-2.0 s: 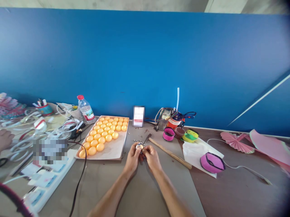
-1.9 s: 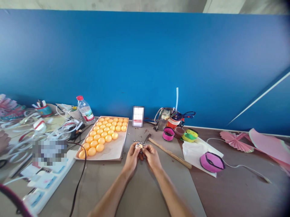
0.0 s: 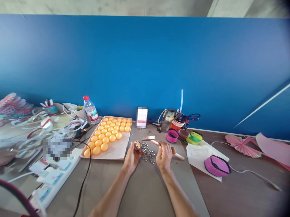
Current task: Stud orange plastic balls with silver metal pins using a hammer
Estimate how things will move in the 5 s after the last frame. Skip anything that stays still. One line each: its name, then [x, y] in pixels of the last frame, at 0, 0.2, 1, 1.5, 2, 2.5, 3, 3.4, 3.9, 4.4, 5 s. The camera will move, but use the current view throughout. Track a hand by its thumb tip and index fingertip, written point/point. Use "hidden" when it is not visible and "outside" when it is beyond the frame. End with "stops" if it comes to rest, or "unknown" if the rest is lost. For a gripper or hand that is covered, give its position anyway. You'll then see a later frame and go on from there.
wooden-handled hammer: [164, 148] [163, 149] [166, 149] [172, 152] stops
orange plastic ball studded with silver pins: [137, 146] [136, 147] [138, 148] [139, 148] [140, 148] [140, 148] [141, 148] [141, 147] [143, 147] stops
left hand: [133, 142]/[139, 144] [133, 142]/[138, 144] [134, 142]/[140, 143] [135, 143]/[141, 144] [136, 144]/[142, 145] [136, 143]/[142, 145] [138, 144]/[143, 144] [139, 145]/[141, 142] [141, 145]/[144, 144] stops
right hand: [160, 147]/[156, 143] [158, 147]/[154, 144] [160, 147]/[157, 142] [164, 147]/[162, 144] [161, 147]/[160, 143] [149, 150]/[147, 154] [151, 147]/[148, 148] [148, 149]/[148, 148] [146, 150]/[147, 150] [146, 150]/[147, 150] [146, 151]/[147, 153]

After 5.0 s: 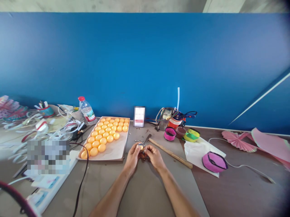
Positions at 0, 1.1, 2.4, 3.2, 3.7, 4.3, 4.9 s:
right hand: [144, 150]/[145, 152] [150, 147]/[148, 145] [147, 147]/[147, 146] [145, 150]/[146, 151] [145, 152]/[145, 153] [143, 151]/[146, 152] [147, 150]/[146, 149]

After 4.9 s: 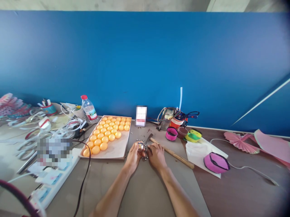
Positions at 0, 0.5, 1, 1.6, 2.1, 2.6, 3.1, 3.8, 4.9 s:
right hand: [149, 150]/[148, 148] [149, 150]/[146, 153] [151, 148]/[148, 147] [153, 147]/[149, 147] [150, 147]/[147, 146] [149, 146]/[147, 146] [146, 149]/[145, 149] [145, 149]/[146, 152] [159, 146]/[159, 141]

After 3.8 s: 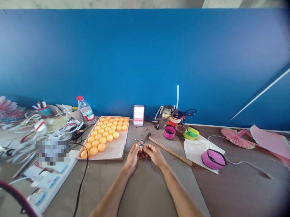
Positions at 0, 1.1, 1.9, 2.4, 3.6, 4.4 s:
wooden-handled hammer: [169, 150] [168, 150] [158, 147] [164, 145] [170, 151] [170, 151]
orange plastic ball studded with silver pins: [141, 148] [138, 146] [134, 145] [135, 144] [137, 144] [140, 145]
left hand: [139, 145]/[143, 145] [134, 142]/[140, 143] [131, 140]/[136, 144] [132, 141]/[138, 141] [135, 142]/[137, 137] [137, 144]/[140, 138]
right hand: [143, 148]/[144, 151] [158, 145]/[157, 140] [153, 146]/[149, 143] [157, 143]/[155, 140] [150, 145]/[146, 146] [145, 148]/[143, 149]

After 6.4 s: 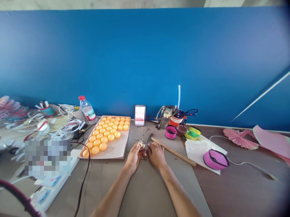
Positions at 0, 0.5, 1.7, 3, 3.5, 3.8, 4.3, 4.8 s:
right hand: [149, 149]/[148, 146] [151, 148]/[149, 149] [148, 146]/[147, 146] [146, 148]/[147, 149] [145, 147]/[147, 149] [152, 144]/[150, 144] [148, 148]/[146, 148] [149, 150]/[146, 151]

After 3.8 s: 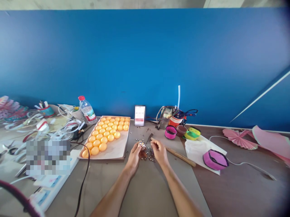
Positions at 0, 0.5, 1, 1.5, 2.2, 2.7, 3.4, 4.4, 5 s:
right hand: [152, 144]/[150, 144] [148, 149]/[146, 149] [149, 150]/[146, 152] [152, 143]/[152, 145] [147, 146]/[148, 148] [146, 148]/[147, 149] [145, 148]/[147, 149] [151, 149]/[147, 146] [149, 150]/[146, 152]

